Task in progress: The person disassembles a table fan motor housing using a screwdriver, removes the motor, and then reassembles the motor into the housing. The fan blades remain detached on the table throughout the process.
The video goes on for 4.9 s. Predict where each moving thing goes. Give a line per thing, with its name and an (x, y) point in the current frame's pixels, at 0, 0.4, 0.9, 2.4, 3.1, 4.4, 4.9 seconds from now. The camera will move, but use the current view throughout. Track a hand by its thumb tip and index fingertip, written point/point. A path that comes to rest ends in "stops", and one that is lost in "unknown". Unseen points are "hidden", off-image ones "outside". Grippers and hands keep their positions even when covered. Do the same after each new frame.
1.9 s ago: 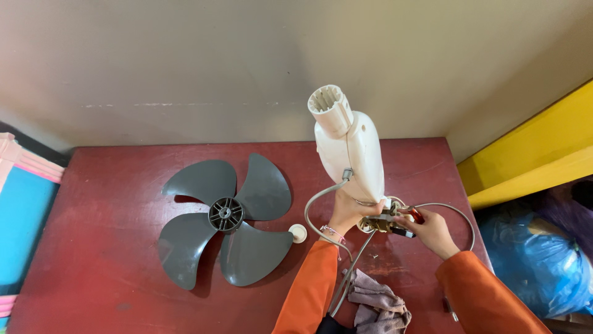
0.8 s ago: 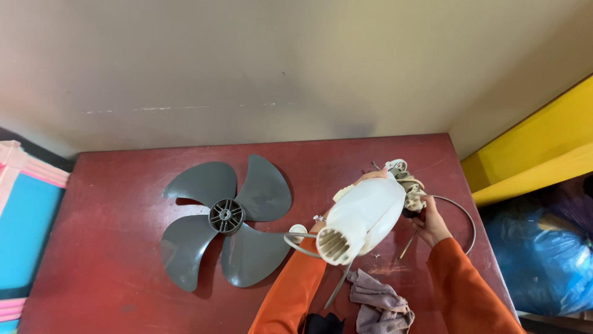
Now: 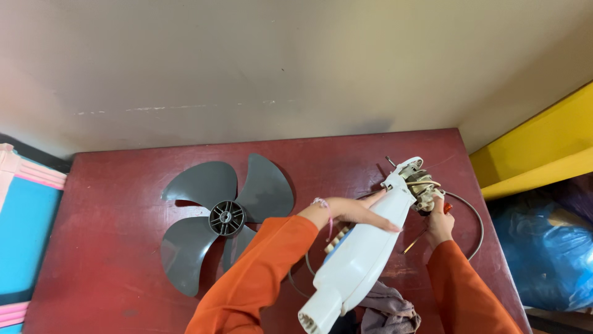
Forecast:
white fan body with motor: (372, 236) (350, 239) (350, 250) (342, 252) stops
red-handled screwdriver: (431, 225) (425, 233) (433, 244) (414, 212) (408, 209) (380, 246) (381, 252)
left hand: (393, 224)/(383, 189) (355, 248)/(361, 201) (348, 266)/(352, 216) (365, 250)/(370, 217) (365, 248)/(369, 217) (367, 256)/(372, 221) (376, 251)/(390, 247)
right hand: (437, 195)/(432, 206) (424, 204)/(424, 209) (422, 208)/(427, 217) (417, 205)/(417, 200) (406, 200)/(413, 203) (377, 234)/(377, 225) (415, 218)/(408, 214)

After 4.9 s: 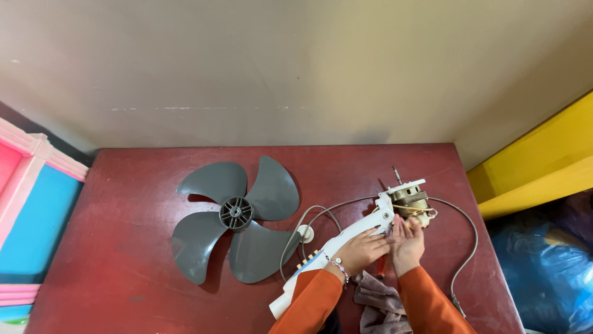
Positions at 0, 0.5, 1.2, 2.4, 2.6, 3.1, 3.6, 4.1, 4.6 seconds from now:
red-handled screwdriver: (384, 254) (418, 208) (408, 205) (397, 203) (403, 202) (408, 206) stops
left hand: (381, 250)/(394, 246) (399, 231)/(393, 197) (381, 239)/(372, 206) (398, 213)/(394, 216) (403, 210)/(396, 213) (416, 214)/(411, 221) (416, 216)/(417, 213) (421, 219)/(420, 216) (419, 223)/(420, 219)
right hand: (417, 223)/(410, 219) (424, 211)/(420, 194) (420, 206)/(417, 194) (393, 205)/(401, 194) (407, 202)/(403, 190) (413, 206)/(413, 183) (409, 215)/(409, 191) (416, 207)/(413, 196) (416, 214)/(407, 197)

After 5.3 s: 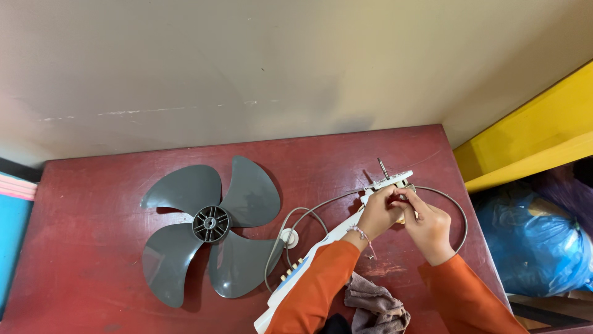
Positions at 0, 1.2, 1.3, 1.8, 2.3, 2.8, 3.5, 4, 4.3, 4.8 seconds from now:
left hand: (402, 205)/(404, 200) (410, 209)/(409, 211) (409, 208)/(411, 209) (404, 209)/(404, 203) (402, 201)/(405, 193) (407, 201)/(402, 194) (401, 203)/(404, 194) (396, 199)/(392, 191) (397, 201)/(392, 196) (402, 201)/(401, 194)
right hand: (402, 201)/(400, 189) (403, 199)/(410, 190) (403, 198)/(408, 191) (413, 205)/(399, 189) (411, 188)/(411, 182) (412, 188)/(413, 184) (401, 200)/(401, 183) (398, 191)/(395, 179) (393, 200)/(385, 187) (401, 192)/(419, 195)

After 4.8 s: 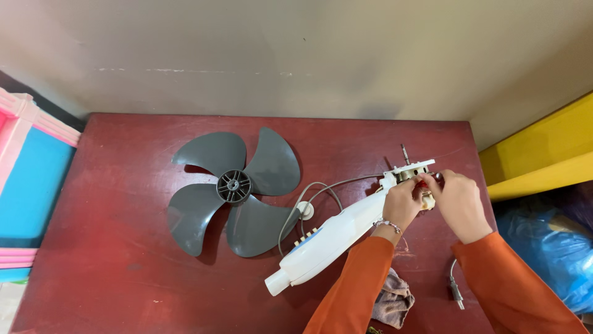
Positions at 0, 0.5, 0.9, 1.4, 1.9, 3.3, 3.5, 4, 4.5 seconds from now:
red-handled screwdriver: (420, 185) (412, 183) (413, 182) (408, 190) (409, 190) (414, 190) (423, 187) (416, 191) (417, 189)
left hand: (422, 188)/(422, 181) (421, 185)/(417, 179) (412, 187)/(416, 179) (409, 198)/(413, 191) (413, 195)/(408, 187) (418, 196)/(416, 187) (428, 194)/(419, 186) (422, 200)/(418, 191) (418, 196)/(427, 189)
right hand: (423, 176)/(440, 182) (420, 179)/(422, 172) (418, 182)/(426, 172) (422, 199)/(413, 189) (419, 192)/(425, 185) (426, 192)/(422, 179) (429, 190)/(438, 171) (428, 192)/(423, 180) (430, 199)/(422, 186)

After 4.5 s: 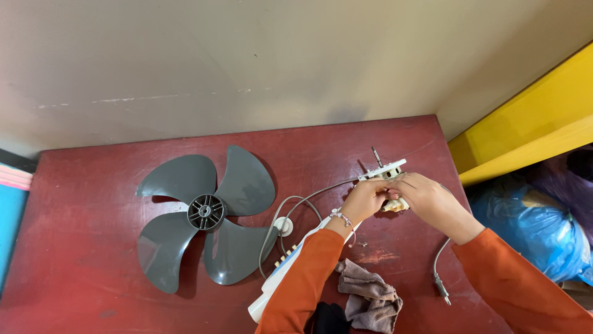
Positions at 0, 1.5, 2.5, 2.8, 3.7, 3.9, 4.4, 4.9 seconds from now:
right hand: (400, 199)/(391, 186) (391, 200)/(391, 191) (392, 190)/(393, 183) (397, 201)/(381, 193) (400, 181)/(402, 168) (406, 188)/(404, 157) (400, 187)/(394, 173) (410, 183)/(385, 171)

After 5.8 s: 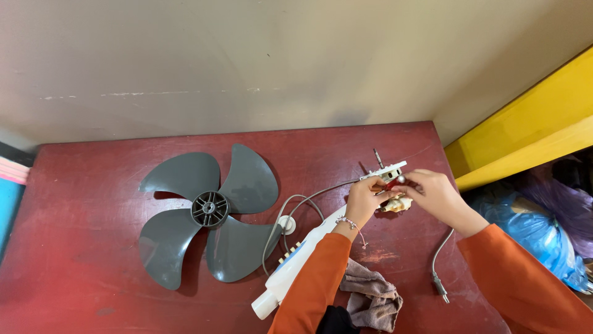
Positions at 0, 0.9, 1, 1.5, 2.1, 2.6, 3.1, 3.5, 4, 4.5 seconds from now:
red-handled screwdriver: (387, 187) (384, 193) (384, 193) (391, 196) (392, 190) (420, 170) (441, 194) (432, 208) (395, 237) (393, 231)
long metal screw: hidden hidden hidden hidden hidden hidden hidden (369, 182) (372, 213) (367, 225)
left hand: (395, 194)/(386, 188) (373, 203)/(369, 198) (372, 203)/(369, 200) (374, 205)/(369, 201) (373, 202)/(365, 199) (375, 202)/(368, 196) (371, 200)/(368, 191) (377, 186)/(371, 184) (375, 229)/(374, 229) (357, 217)/(345, 199)
right hand: (398, 188)/(401, 176) (394, 195)/(389, 179) (391, 194)/(392, 181) (403, 202)/(394, 194) (401, 190)/(395, 181) (439, 161)/(439, 154) (464, 168)/(459, 168) (438, 179)/(436, 179) (407, 211)/(417, 211) (396, 200)/(405, 199)

